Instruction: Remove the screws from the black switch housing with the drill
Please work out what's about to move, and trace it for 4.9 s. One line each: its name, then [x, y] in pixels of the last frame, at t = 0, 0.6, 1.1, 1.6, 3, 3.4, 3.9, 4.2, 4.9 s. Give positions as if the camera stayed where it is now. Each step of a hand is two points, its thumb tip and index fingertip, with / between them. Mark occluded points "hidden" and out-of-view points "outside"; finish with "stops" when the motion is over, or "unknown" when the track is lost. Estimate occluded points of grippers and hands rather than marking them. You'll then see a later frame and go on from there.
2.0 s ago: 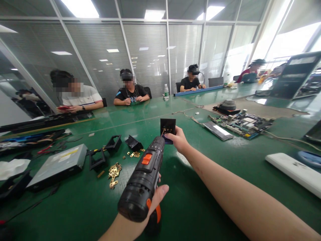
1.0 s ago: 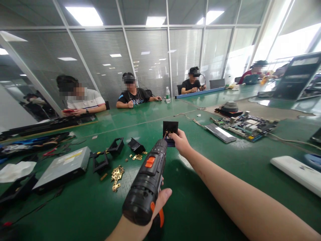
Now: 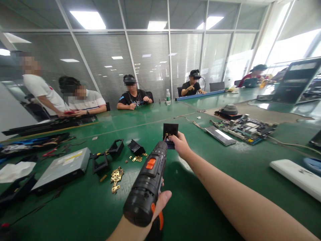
black and orange cordless drill: [147, 185] [148, 187] [150, 187] [156, 188] [149, 184] stops
black switch housing: [170, 133] [171, 132] [170, 133] [167, 133] [166, 139] stops
left hand: [165, 189]/[162, 183] [167, 190]/[162, 185] [169, 193]/[164, 186] [174, 200]/[168, 194] [170, 190]/[165, 187] [171, 189]/[165, 188] [173, 190]/[165, 190] [172, 189]/[168, 187] [173, 192]/[166, 190]
right hand: [169, 137]/[167, 136] [169, 136]/[167, 136] [168, 137]/[167, 136] [163, 142]/[164, 136] [165, 148]/[164, 141] stops

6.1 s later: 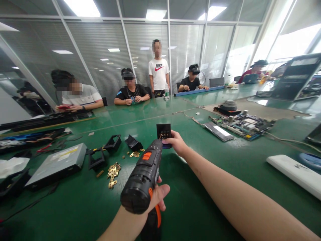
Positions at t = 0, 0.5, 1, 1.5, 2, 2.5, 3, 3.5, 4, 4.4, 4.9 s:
right hand: [163, 142]/[162, 136] [163, 142]/[162, 136] [163, 142]/[162, 135] [163, 142]/[162, 136] [163, 142]/[162, 136] [163, 142]/[162, 136] [163, 142]/[162, 136] [163, 138]/[162, 135] [164, 136]/[162, 135] stops

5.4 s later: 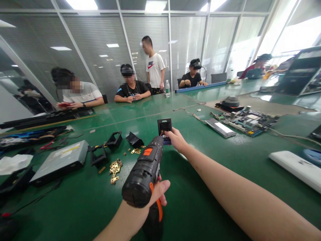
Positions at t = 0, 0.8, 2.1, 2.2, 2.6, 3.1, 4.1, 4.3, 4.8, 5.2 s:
black and orange cordless drill: [146, 176] [145, 175] [142, 171] stops
left hand: [168, 181]/[162, 181] [167, 179]/[162, 178] [165, 174]/[159, 177] stops
right hand: [164, 132]/[163, 133] [164, 133]/[162, 132] [161, 144]/[160, 133] stops

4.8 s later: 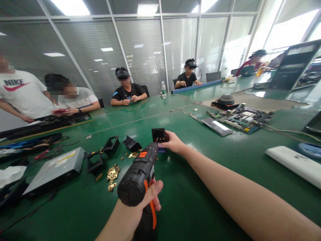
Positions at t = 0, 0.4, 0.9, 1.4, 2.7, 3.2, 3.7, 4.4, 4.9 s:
black and orange cordless drill: [140, 178] [140, 178] [140, 178] [127, 177] [140, 184] [139, 182] [139, 181] [132, 180] [101, 189]
black switch housing: [159, 137] [159, 137] [159, 137] [166, 134] [161, 135] [160, 136] [160, 138] [161, 144] [163, 150]
left hand: [162, 179]/[157, 185] [163, 179]/[157, 185] [164, 179]/[158, 185] [151, 173]/[148, 177] [166, 188]/[158, 185] [164, 185]/[157, 183] [163, 183]/[157, 182] [158, 181]/[152, 177] [148, 190]/[139, 167]
right hand: [158, 147]/[157, 137] [158, 147]/[157, 137] [158, 147]/[157, 137] [164, 140]/[165, 131] [160, 143]/[160, 133] [159, 144]/[160, 132] [160, 145]/[160, 134] [162, 146]/[161, 139] [180, 102]/[174, 92]

